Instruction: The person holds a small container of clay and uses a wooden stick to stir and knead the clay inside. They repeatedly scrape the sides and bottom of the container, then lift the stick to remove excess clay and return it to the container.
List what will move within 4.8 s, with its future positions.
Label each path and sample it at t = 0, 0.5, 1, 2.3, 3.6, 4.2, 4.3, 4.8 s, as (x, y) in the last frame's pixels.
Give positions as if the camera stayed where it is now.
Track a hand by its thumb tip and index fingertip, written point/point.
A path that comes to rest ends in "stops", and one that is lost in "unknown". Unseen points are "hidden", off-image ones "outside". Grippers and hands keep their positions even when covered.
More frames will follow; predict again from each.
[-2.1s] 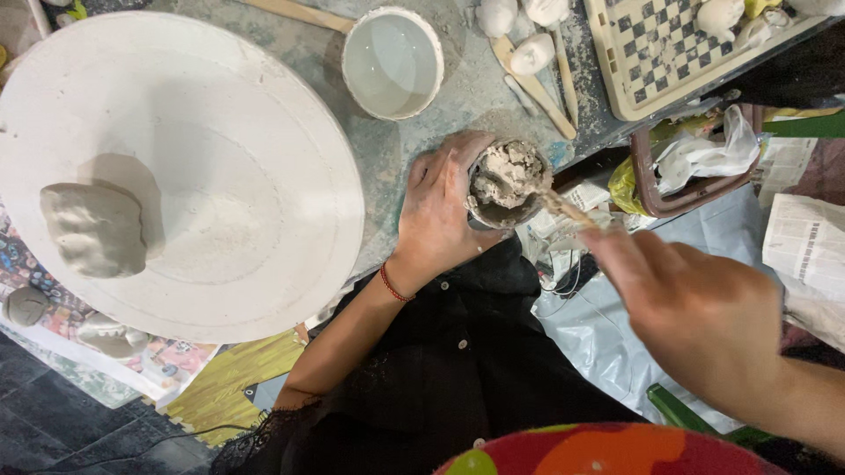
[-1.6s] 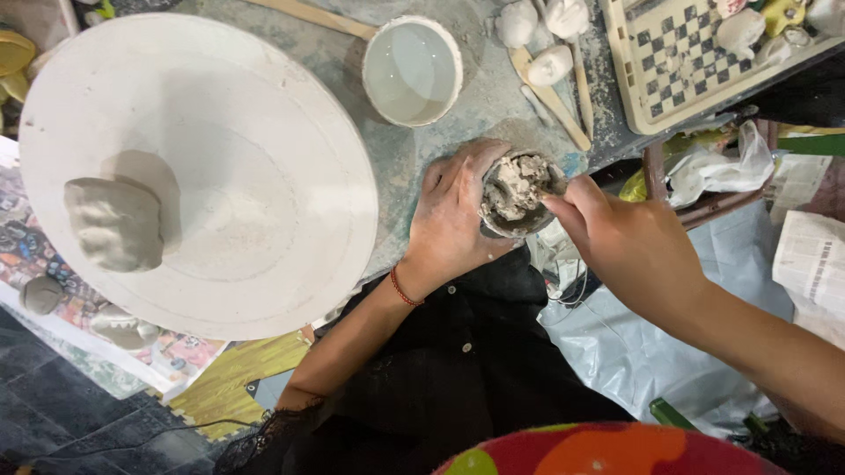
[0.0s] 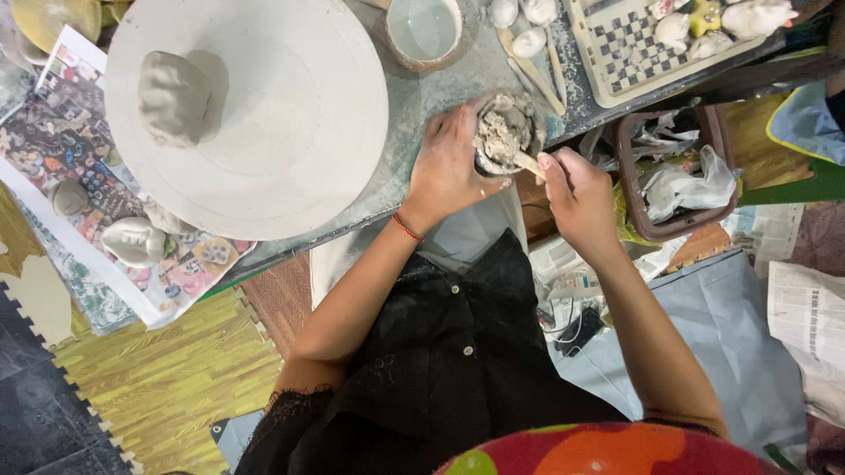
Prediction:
wooden sculpting stick: (528, 162) (548, 166) (554, 184) (559, 193) (549, 190) (543, 196) (542, 200) (548, 213)
small round clay container: (507, 135) (513, 170) (573, 224) stops
lump of soft wet clay: (503, 132) (527, 131) (532, 150) (561, 153) (552, 138) (546, 151) (546, 153) (541, 183)
left hand: (505, 184)/(489, 94) (512, 187)/(493, 99) (419, 142)/(455, 100) (596, 267)/(570, 120) (564, 185)/(573, 125) (562, 193)/(575, 133) (561, 193)/(573, 126) (549, 233)/(572, 101)
right hand: (543, 159)/(543, 183) (569, 170)/(556, 195) (567, 205)/(559, 205) (568, 224)/(596, 211) (558, 215)/(589, 228) (551, 217)/(581, 223) (552, 218)/(586, 219) (577, 206)/(550, 234)

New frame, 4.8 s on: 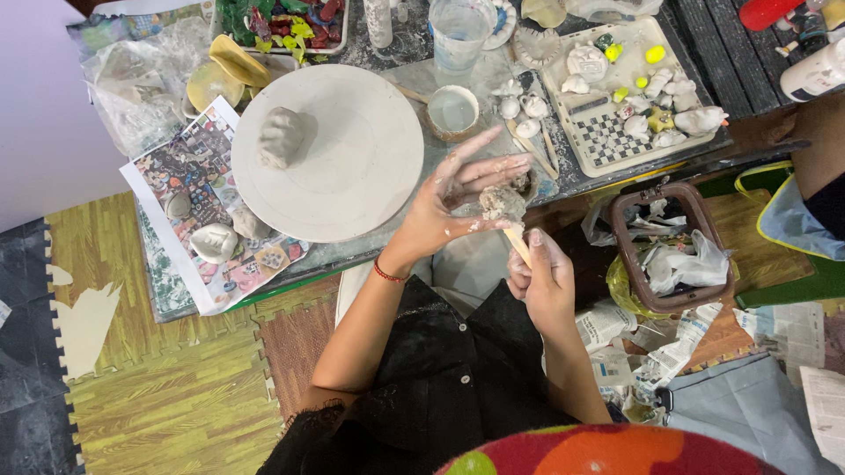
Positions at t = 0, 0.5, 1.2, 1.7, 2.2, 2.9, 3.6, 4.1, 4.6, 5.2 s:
wooden sculpting stick: (518, 243) (493, 246) (477, 248) (473, 250) (512, 247) (449, 245) (476, 266) (460, 241) (431, 245) (501, 250)
lump of soft wet clay: (500, 203) (466, 220) (451, 224) (447, 226) (488, 217) (433, 218) (399, 211) (429, 224) (448, 233) (399, 204)
left hand: (506, 230)/(499, 125) (416, 159)/(497, 126) (400, 168)/(468, 155) (375, 168)/(453, 150) (365, 162)/(426, 117) (393, 166)/(431, 146) (355, 161)/(377, 134) (379, 185)/(425, 138) (375, 189)/(455, 170) (333, 161)/(389, 205)
right hand: (539, 235)/(522, 262) (502, 250)/(504, 250) (479, 255)/(482, 251) (476, 258)/(478, 256) (515, 257)/(523, 247) (467, 265)/(467, 260) (498, 288)/(510, 285) (485, 268)/(502, 258) (464, 268)/(485, 265) (535, 269)/(548, 272)

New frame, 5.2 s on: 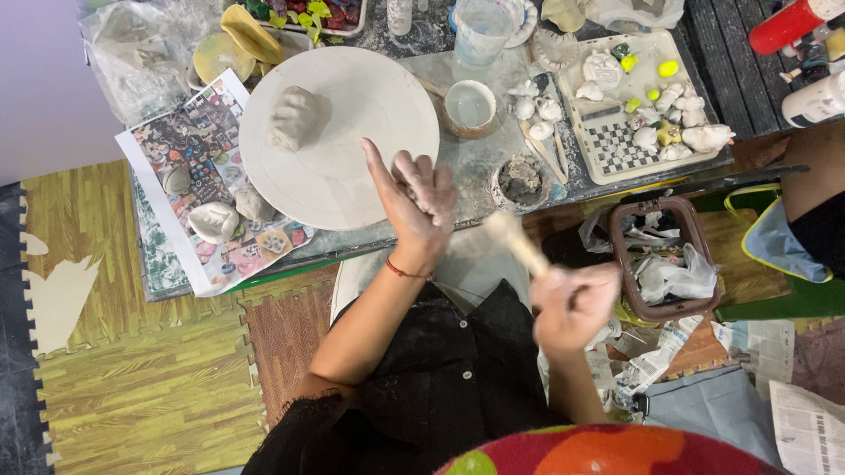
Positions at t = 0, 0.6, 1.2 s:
wooden sculpting stick: (524, 249) (554, 197) (580, 193)
lump of soft wet clay: (422, 194) (446, 211) (480, 245)
left hand: (360, 144)/(412, 194) (372, 159)/(452, 124) (434, 176)/(513, 131)
right hand: (552, 271)/(566, 276) (573, 182)/(587, 176) (486, 252)/(488, 201)

